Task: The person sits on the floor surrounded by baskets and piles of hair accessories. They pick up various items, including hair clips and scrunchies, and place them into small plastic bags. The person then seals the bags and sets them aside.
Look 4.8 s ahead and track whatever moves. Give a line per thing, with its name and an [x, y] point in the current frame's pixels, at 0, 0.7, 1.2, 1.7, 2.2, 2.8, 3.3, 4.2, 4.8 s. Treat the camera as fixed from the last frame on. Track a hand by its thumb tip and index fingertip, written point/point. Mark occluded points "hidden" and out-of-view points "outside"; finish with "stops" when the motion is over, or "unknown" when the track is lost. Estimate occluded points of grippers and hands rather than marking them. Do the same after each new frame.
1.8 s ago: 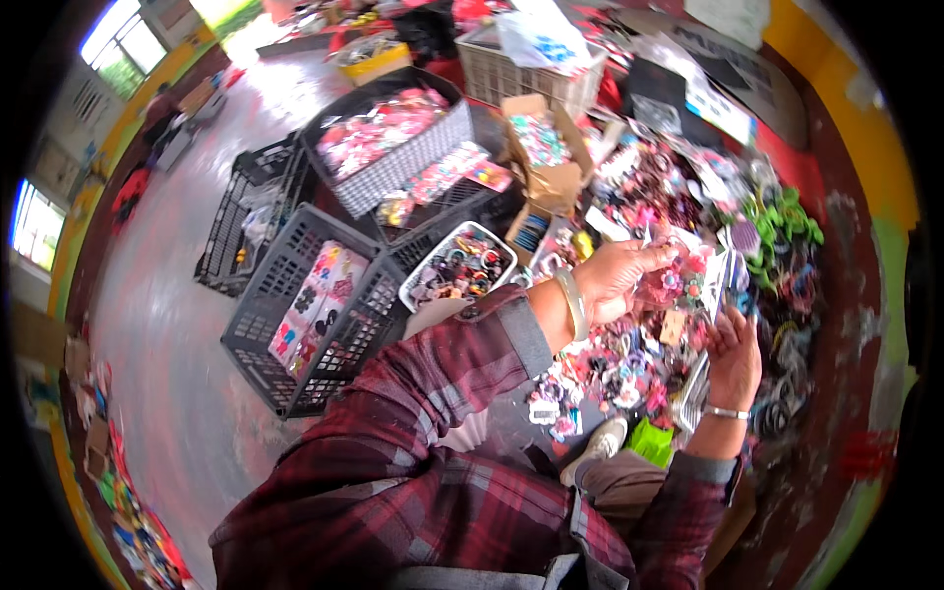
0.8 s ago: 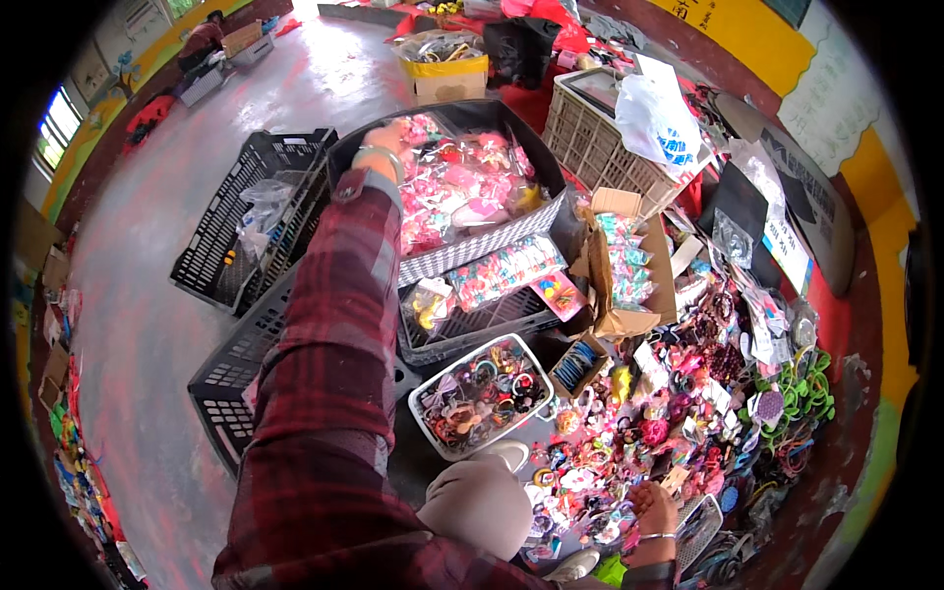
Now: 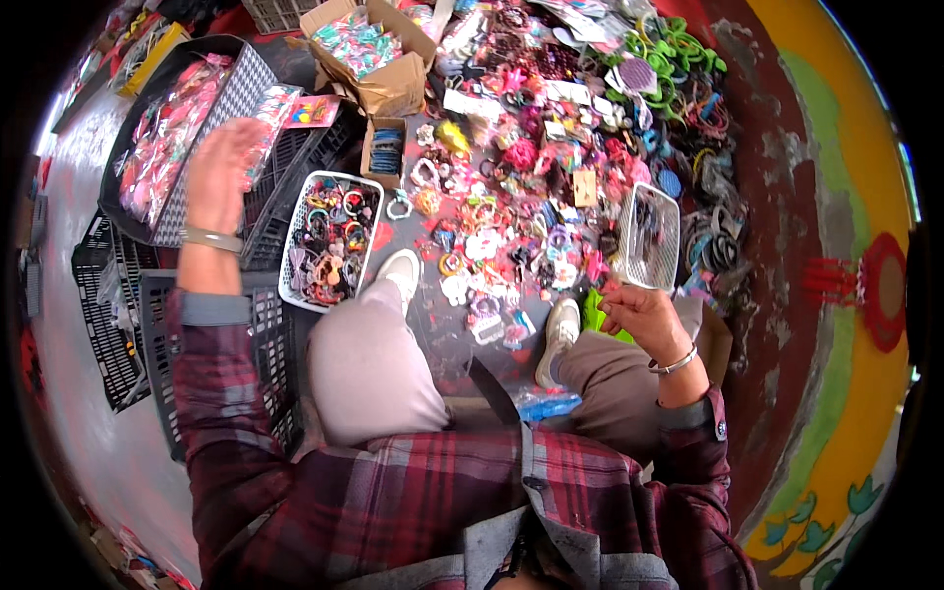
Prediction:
orange glittery flower hair accessory: hidden hidden hidden hidden hidden hidden [504, 263] [523, 233] [522, 219]
left hand: [231, 124]/[249, 120] [598, 276]/[607, 269] [514, 160]/[532, 164] [523, 182]/[550, 188] [519, 184]/[542, 191] [525, 189]/[548, 201] [527, 185]/[545, 201] [518, 220]/[518, 217] [521, 204]/[523, 210]
right hand: [608, 308]/[605, 313] [645, 418]/[643, 410] [556, 266]/[557, 270] [515, 307]/[516, 300] [490, 295]/[486, 285] [514, 281]/[517, 271] [517, 267]/[514, 260] [541, 212]/[524, 219] [539, 216]/[526, 215]

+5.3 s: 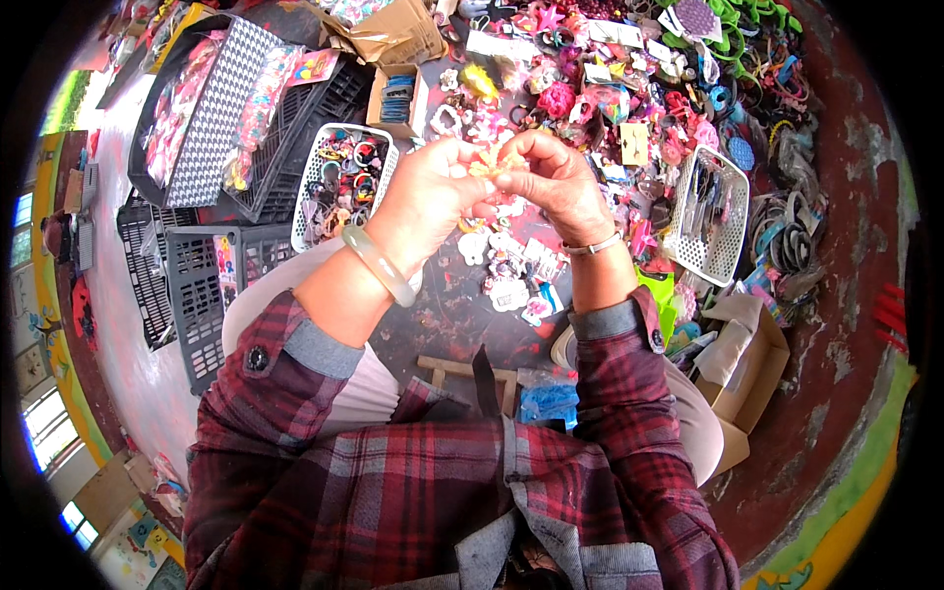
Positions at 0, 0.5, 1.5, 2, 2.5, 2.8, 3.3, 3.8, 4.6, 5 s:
orange glittery flower hair accessory: [488, 165] [480, 150] [483, 140] [496, 151] [691, 102] [538, 100] [495, 121] [484, 124] [504, 128] [399, 111]
left hand: [493, 176]/[498, 163] [469, 162]/[473, 148] [465, 159]/[466, 141] [475, 161]/[474, 146] [401, 99]/[464, 109] [386, 102]/[456, 106] [418, 91]/[459, 105] [468, 120]/[477, 123] [506, 140]/[508, 132] [381, 94]/[384, 81]
right hand: [505, 169]/[505, 164] [534, 153]/[544, 110] [533, 147]/[562, 95] [525, 161]/[513, 154] [672, 139]/[692, 136] [544, 149]/[543, 137] [535, 133]/[524, 136] [542, 139]/[554, 94] [530, 129]/[518, 121] [529, 153]/[530, 167]

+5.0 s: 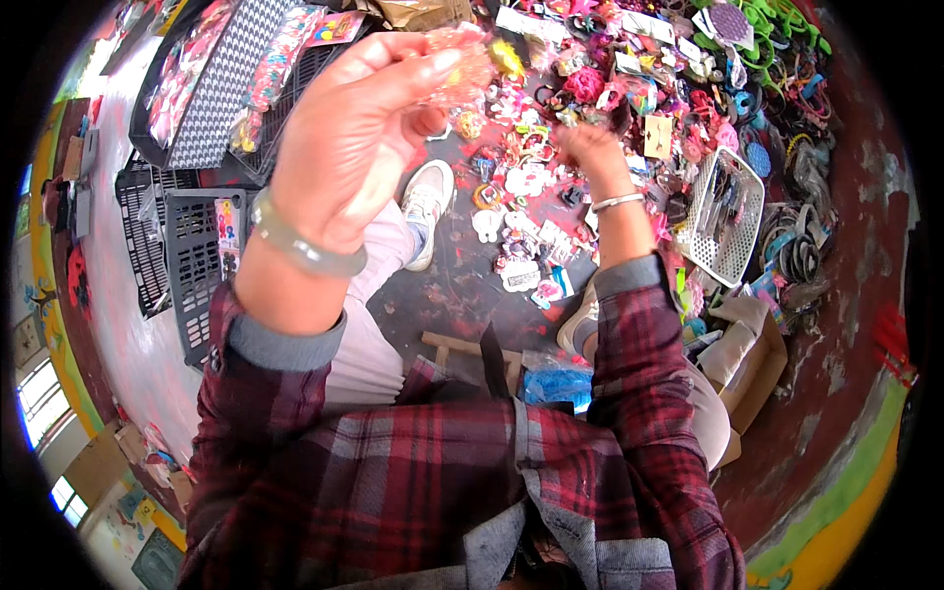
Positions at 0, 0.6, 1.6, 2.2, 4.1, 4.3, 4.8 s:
orange glittery flower hair accessory: [457, 71] [368, 80] [424, 101] [436, 102] [469, 111] stops
left hand: [442, 49]/[443, 37] [318, 77]/[353, 47] [380, 87]/[410, 67] [394, 87]/[425, 70] [435, 93]/[458, 74] stops
right hand: [560, 134]/[559, 148] [494, 181]/[496, 165] [542, 182]/[564, 164] [507, 184]/[511, 176] [585, 151]/[582, 152] [570, 185]/[568, 179] [578, 187]/[581, 181]

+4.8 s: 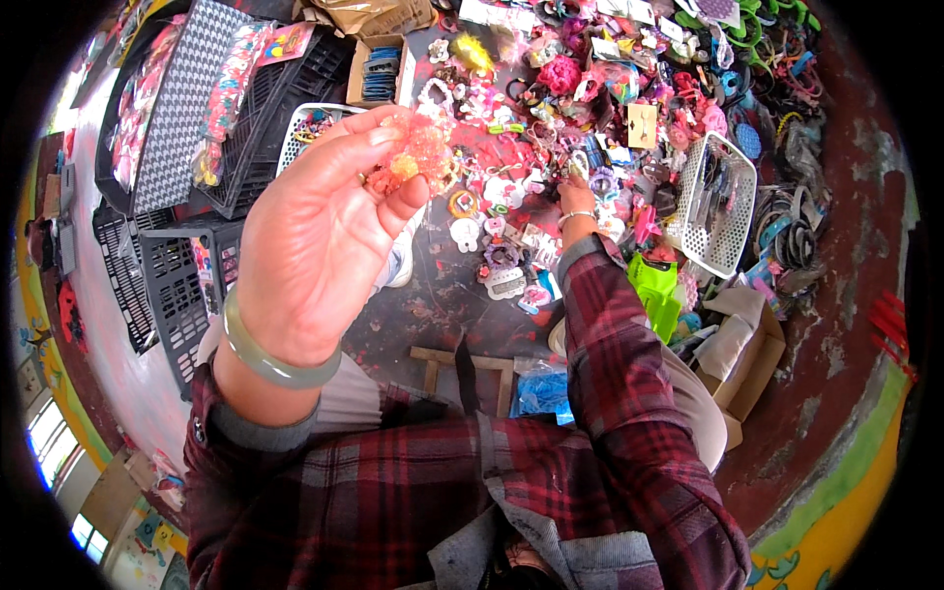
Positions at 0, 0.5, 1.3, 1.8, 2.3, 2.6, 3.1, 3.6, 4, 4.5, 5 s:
orange glittery flower hair accessory: [413, 155] [410, 159] [446, 163] [436, 161] [438, 166] [437, 168] [460, 172] [504, 187] stops
card of blue hair clips: [549, 285] [549, 285] [549, 285] [549, 285] [549, 285] [549, 285] [549, 285] [549, 285] [544, 286] [528, 203] [528, 203]
white card of hair clips: [541, 246] [541, 246] [541, 246] [541, 246] [552, 230] [555, 225] [558, 220] [538, 156] stops
left hand: [363, 142]/[393, 112] [360, 144]/[391, 112] [399, 146]/[436, 114] [393, 145]/[422, 111] [393, 150]/[425, 122] [399, 150]/[429, 123] [420, 152]/[454, 126] [489, 140]/[530, 139] [495, 136]/[541, 135] [500, 137]/[543, 138] [504, 137]/[545, 149]
right hand: [557, 183]/[560, 175] [493, 217]/[485, 209] [552, 235]/[551, 218] [534, 210]/[540, 185] [500, 247]/[498, 218] [513, 226]/[520, 202] [580, 215]/[584, 200] [556, 222]/[556, 211] [537, 293]/[558, 289] [531, 264]/[536, 252] [516, 275]/[527, 260]

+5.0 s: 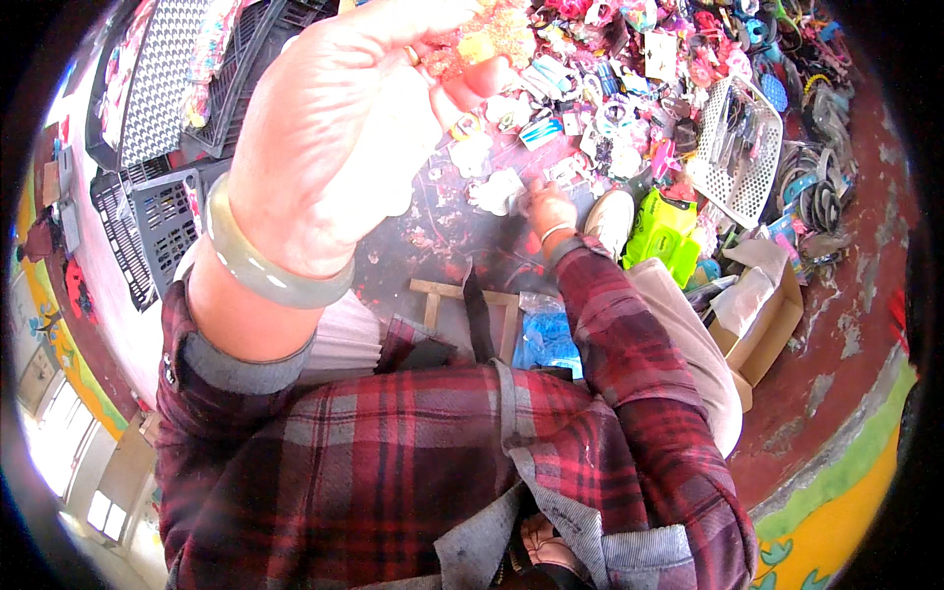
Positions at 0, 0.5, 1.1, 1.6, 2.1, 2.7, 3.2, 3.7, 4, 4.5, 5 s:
orange glittery flower hair accessory: [485, 41] [474, 36] [433, 47] [451, 45] [470, 44] [504, 68] [500, 77] [516, 78] [516, 79] [526, 77] [537, 75]
pale pink and white hair clip: hidden hidden [531, 72] outside [453, 32] [521, 73] [504, 81] [518, 78] [521, 72] [504, 29] [550, 75]
bright pink flower hair clip: hidden hidden hidden hidden hidden hidden hidden [637, 137] [655, 104] [457, 44] [469, 56]
left hand: outside outside [395, 22]/[430, 13] outside/[452, 5] [433, 18]/[464, 13] [453, 38]/[486, 33] [460, 43]/[491, 42] [467, 44]/[498, 44] [470, 43]/[503, 45] outside/[495, 13] outside/[500, 12]
right hand: [525, 205]/[536, 189] [483, 184]/[481, 175] [539, 91]/[542, 73] [475, 66]/[479, 32] [678, 118]/[671, 115] [586, 125]/[593, 113] [622, 145]/[636, 136] [653, 129]/[652, 130] [669, 113]/[664, 104] [546, 76]/[527, 54] [630, 169]/[635, 169]

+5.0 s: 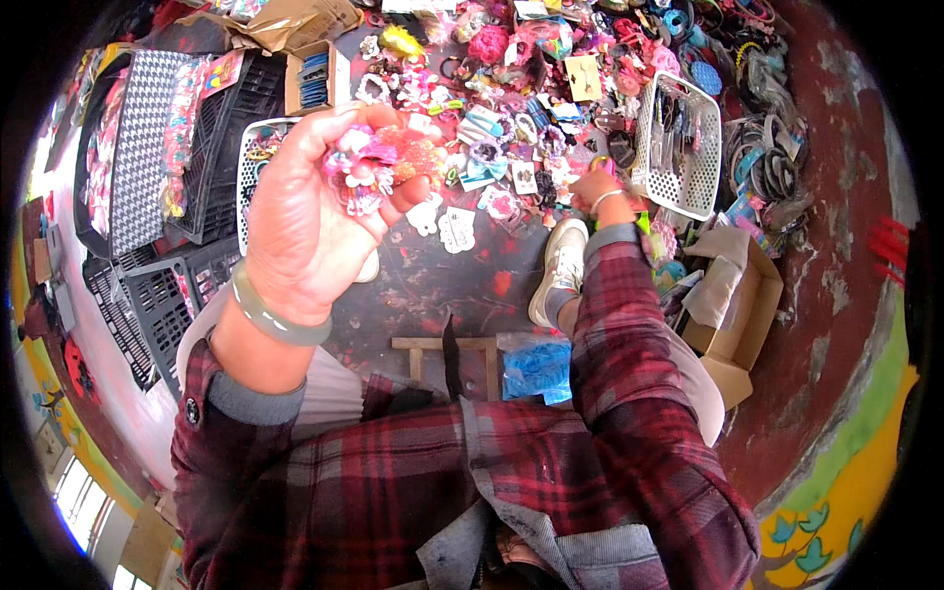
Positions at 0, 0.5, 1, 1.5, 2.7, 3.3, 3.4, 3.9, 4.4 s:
orange glittery flower hair accessory: [416, 158] [415, 168] [422, 174] [415, 175] [443, 136] [544, 204] [551, 188] [585, 218] [585, 209]
pale pink and white hair clip: [363, 196] [361, 203] [370, 201] [364, 208] [400, 176] [500, 270] [499, 259] [519, 251] [546, 228]
bright pink flower hair clip: [360, 159] [359, 169] [369, 168] [363, 175] [398, 145] [492, 217] [502, 204] [547, 222] [564, 203]
small light pink hair clip: hidden hidden hidden hidden [587, 75] [509, 188] [520, 175] [564, 216] [574, 201]
small empty clear plastic bag: hidden hidden hidden hidden hidden hidden hidden [739, 327] [717, 292]
left hand: [334, 116]/[375, 115] [337, 121]/[376, 119] [349, 119]/[390, 123] [340, 130]/[379, 128] [367, 86]/[444, 103] [398, 109]/[544, 157] [441, 101]/[562, 150] [573, 175]/[587, 176] [585, 160]/[590, 169]
right hand: [577, 193]/[581, 192] [524, 169]/[526, 163] [504, 173]/[499, 161] [563, 143]/[566, 128] [613, 88]/[596, 81] [688, 301]/[654, 246] [797, 311]/[774, 262] [778, 350]/[773, 348] [699, 300]/[709, 301]

